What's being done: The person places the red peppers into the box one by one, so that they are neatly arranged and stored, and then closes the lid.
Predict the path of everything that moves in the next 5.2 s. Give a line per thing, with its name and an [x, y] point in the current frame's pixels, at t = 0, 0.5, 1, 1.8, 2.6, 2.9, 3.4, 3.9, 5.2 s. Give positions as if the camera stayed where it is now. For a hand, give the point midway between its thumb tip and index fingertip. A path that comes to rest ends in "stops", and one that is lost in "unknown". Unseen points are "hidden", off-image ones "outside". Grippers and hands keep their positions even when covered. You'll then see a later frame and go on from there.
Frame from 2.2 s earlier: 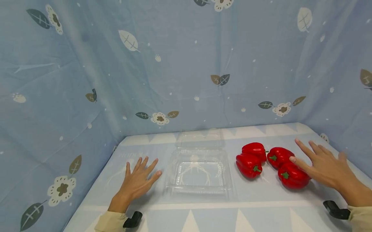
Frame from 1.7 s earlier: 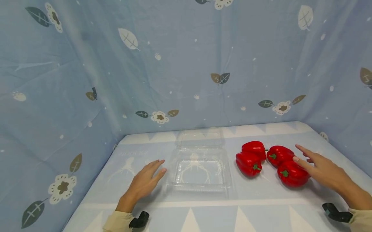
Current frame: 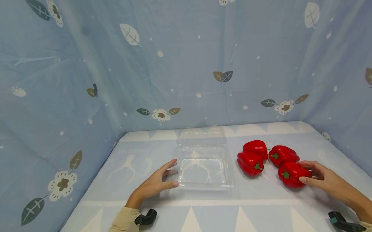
red bell pepper: [294, 175] [294, 172] [290, 163] [260, 145] [231, 144] [225, 143] [215, 147] [207, 149] [199, 156]
right hand: [298, 170] [298, 168] [295, 162] [264, 141] [234, 140] [225, 139] [211, 142] [205, 147] [196, 154]

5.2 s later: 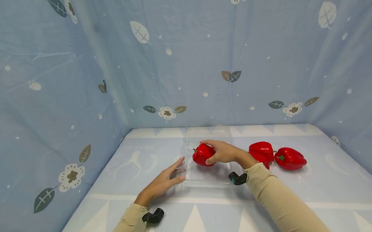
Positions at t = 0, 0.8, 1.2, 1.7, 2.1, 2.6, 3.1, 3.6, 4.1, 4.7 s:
right hand: [201, 153] [197, 155] [197, 154] [199, 154] [203, 150] [221, 145] [242, 150] [258, 154] [262, 157] [259, 162]

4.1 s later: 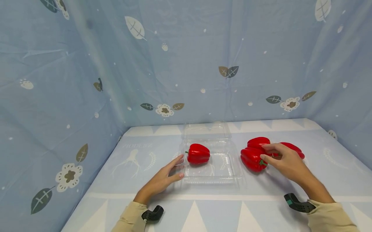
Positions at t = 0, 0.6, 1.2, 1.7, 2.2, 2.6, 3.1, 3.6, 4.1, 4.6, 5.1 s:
red bell pepper: [253, 159] [253, 160] [253, 159] [256, 160] [256, 157] [256, 154] [257, 153] [259, 154] [258, 155] [259, 154] [256, 152]
right hand: [261, 153] [257, 158] [256, 161] [257, 159] [258, 153] [260, 152] [263, 148] [262, 147] [263, 147] [263, 144] [257, 141]

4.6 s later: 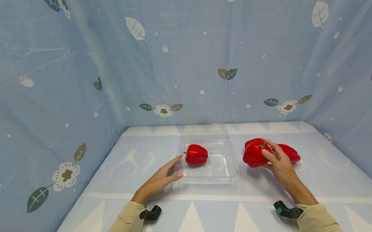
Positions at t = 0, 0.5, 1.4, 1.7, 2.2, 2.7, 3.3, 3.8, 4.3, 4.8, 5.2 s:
red bell pepper: [257, 155] [254, 152] [244, 144] [240, 142] [231, 141] [227, 142] [224, 143] [221, 145] [219, 147] [219, 149] [218, 151]
right hand: [260, 145] [255, 143] [243, 138] [240, 136] [230, 137] [223, 137] [220, 141] [217, 142] [216, 145] [214, 148] [212, 151]

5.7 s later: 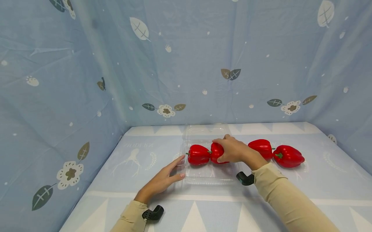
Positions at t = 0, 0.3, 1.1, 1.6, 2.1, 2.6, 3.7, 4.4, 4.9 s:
right hand: [214, 152] [215, 153] [217, 149] [238, 141] [262, 144] [281, 141] [288, 149] stops

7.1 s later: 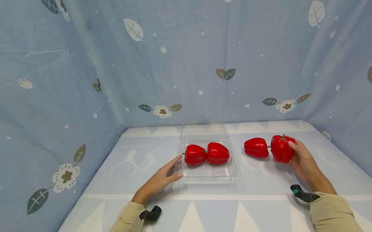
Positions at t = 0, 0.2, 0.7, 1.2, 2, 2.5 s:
red bell pepper: [283, 149] [282, 149] [283, 148] [278, 145] [269, 141] [254, 140]

